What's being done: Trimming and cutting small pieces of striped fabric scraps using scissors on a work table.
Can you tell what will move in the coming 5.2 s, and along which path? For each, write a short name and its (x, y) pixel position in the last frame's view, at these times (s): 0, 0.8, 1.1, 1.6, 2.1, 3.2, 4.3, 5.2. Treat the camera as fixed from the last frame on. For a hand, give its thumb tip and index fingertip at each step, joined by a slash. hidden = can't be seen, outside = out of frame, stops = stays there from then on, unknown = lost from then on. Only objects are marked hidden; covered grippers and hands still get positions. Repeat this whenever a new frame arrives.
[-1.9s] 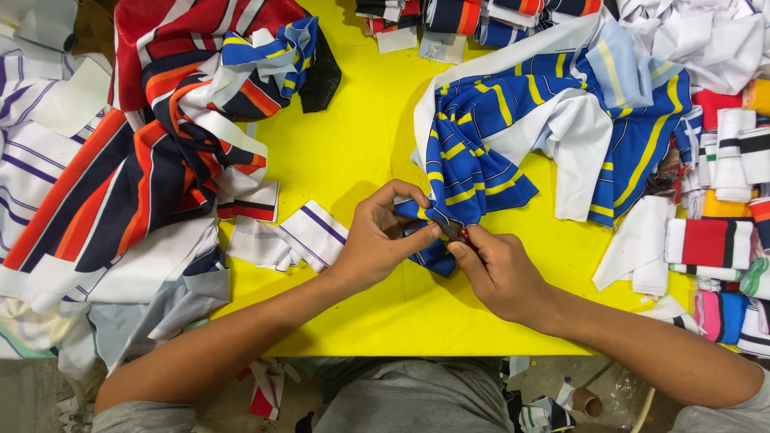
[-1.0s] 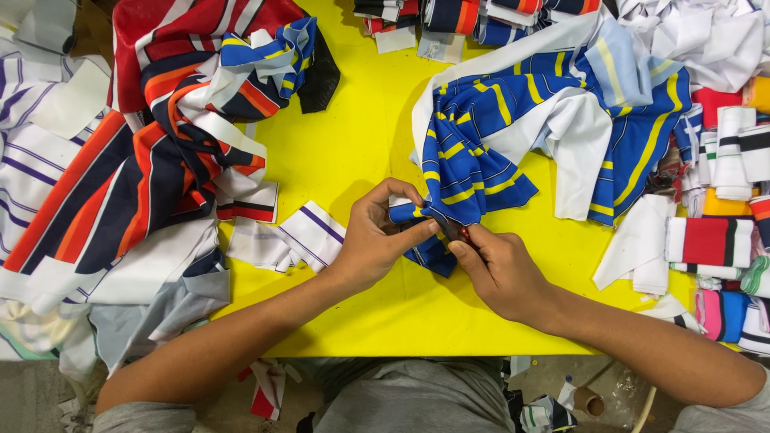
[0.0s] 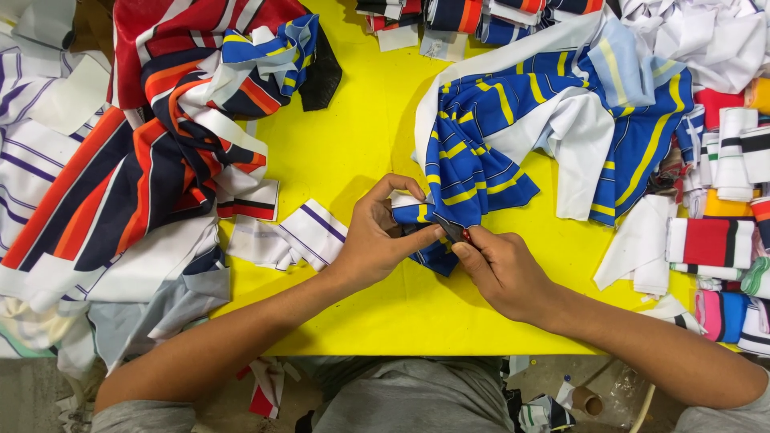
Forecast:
left hand: (441, 230)/(423, 192) (435, 220)/(423, 193) (435, 221)/(424, 193) (433, 213)/(415, 183) (433, 213)/(413, 182) (437, 218)/(413, 183) (434, 223)/(413, 186) (441, 230)/(420, 182)

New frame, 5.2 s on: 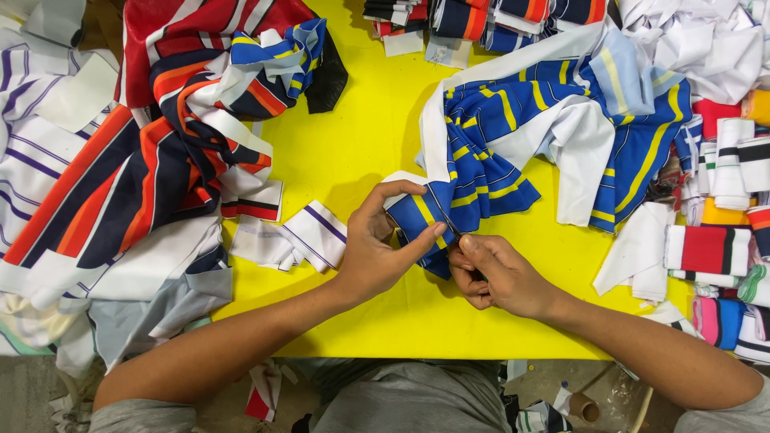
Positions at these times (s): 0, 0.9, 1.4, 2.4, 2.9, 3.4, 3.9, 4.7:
left hand: (444, 233)/(423, 186) (445, 236)/(426, 190) (448, 243)/(427, 193) (453, 253)/(430, 190) (454, 260)/(439, 195) (432, 224)/(414, 180) (440, 231)/(413, 179) (441, 239)/(411, 179)

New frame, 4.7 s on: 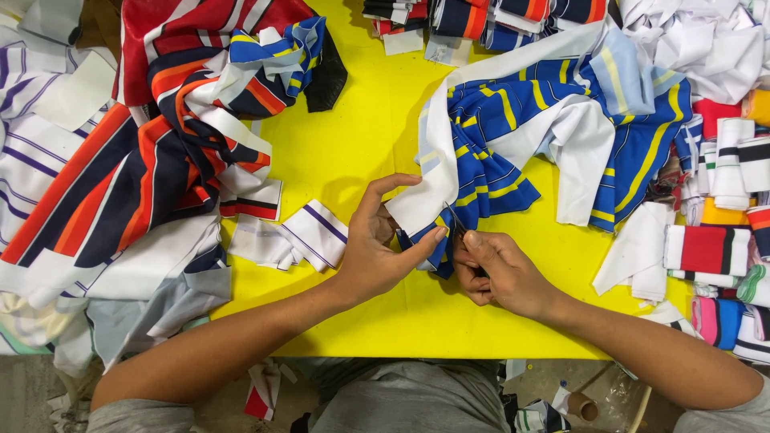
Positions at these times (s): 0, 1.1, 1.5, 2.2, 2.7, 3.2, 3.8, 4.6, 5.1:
left hand: (440, 238)/(410, 178) (449, 236)/(418, 175) (439, 225)/(433, 188) (440, 223)/(437, 183) (442, 224)/(439, 183) (445, 234)/(443, 190) (446, 240)/(446, 194) (451, 248)/(454, 200) (452, 251)/(457, 202)

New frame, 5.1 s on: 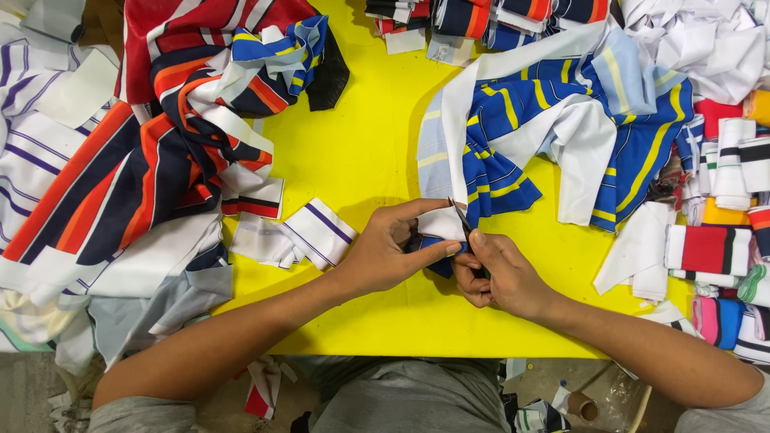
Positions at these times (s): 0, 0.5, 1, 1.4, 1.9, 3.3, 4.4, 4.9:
red-handled thread snips: (467, 229) (511, 205) (507, 153) (510, 153) (530, 162) (585, 150) (500, 237) (504, 229)
large blue fabric with yellow stripes and white edges: (537, 137) (538, 131) (542, 128) (543, 131) (542, 132) (479, 163) (469, 160) (470, 159)
small blue, yellow and white fabric offcut: hidden (419, 220) (437, 225) (385, 198) (253, 66) stops
left hand: (455, 250)/(460, 201) (408, 184)/(404, 156) (432, 229)/(449, 214) (359, 168)/(378, 165) (422, 181)/(423, 132) (434, 223)/(417, 140) (435, 228)/(439, 163) (438, 244)/(432, 165)
right hand: (478, 228)/(475, 276) (521, 199)/(487, 229) (503, 166)/(520, 142) (505, 166)/(521, 142) (521, 169)/(528, 155) (554, 139)/(578, 136) (475, 238)/(472, 230) (482, 233)/(477, 218)

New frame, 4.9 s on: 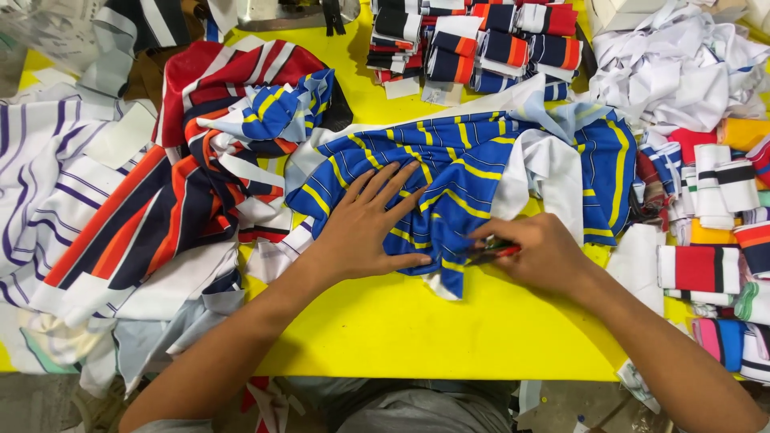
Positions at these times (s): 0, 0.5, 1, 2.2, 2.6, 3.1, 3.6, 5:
red-handled thread snips: (497, 250) (626, 166) (536, 199) (529, 219) (508, 234) (587, 196) (532, 168) (538, 196)
large blue fabric with yellow stripes and white edges: (460, 185) (464, 171) (458, 160) (458, 170) (456, 173) (449, 187) (447, 184) (437, 169)
left hand: (434, 263)/(427, 191) (409, 226)/(426, 192) (337, 150)/(357, 179) (433, 242)/(434, 205) (417, 238)/(423, 226) (451, 294)/(458, 274) (446, 263)/(440, 188) (461, 306)/(440, 301)
right hand: (478, 254)/(471, 240) (595, 144)/(584, 173) (504, 203)/(520, 200) (494, 219)/(521, 241) (463, 262)/(503, 244) (542, 171)/(564, 196) (510, 176)/(545, 166) (513, 189)/(507, 192)

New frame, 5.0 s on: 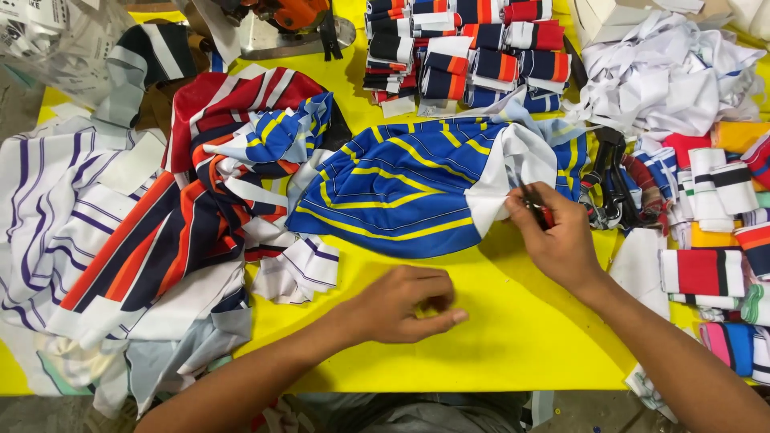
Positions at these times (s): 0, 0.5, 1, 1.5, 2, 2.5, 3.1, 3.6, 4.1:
red-handled thread snips: (535, 207) (546, 202) (536, 209) (514, 234) (514, 200) (485, 228) (463, 250) (514, 226) (526, 219)
left hand: (463, 319)/(443, 314) (437, 257)/(417, 191) (438, 260)/(435, 196) (409, 221)/(389, 168) (381, 201)/(386, 169) (406, 228)/(420, 214) (406, 223)/(388, 174) (399, 204)/(387, 158) (397, 209)/(399, 169)
right hand: (510, 201)/(505, 204) (516, 204)/(511, 200) (527, 214)/(509, 219) (503, 248)/(489, 262) (516, 209)/(498, 191) (492, 231)/(479, 217) (467, 255)/(456, 237) (495, 218)/(490, 207) (509, 211)/(498, 207)

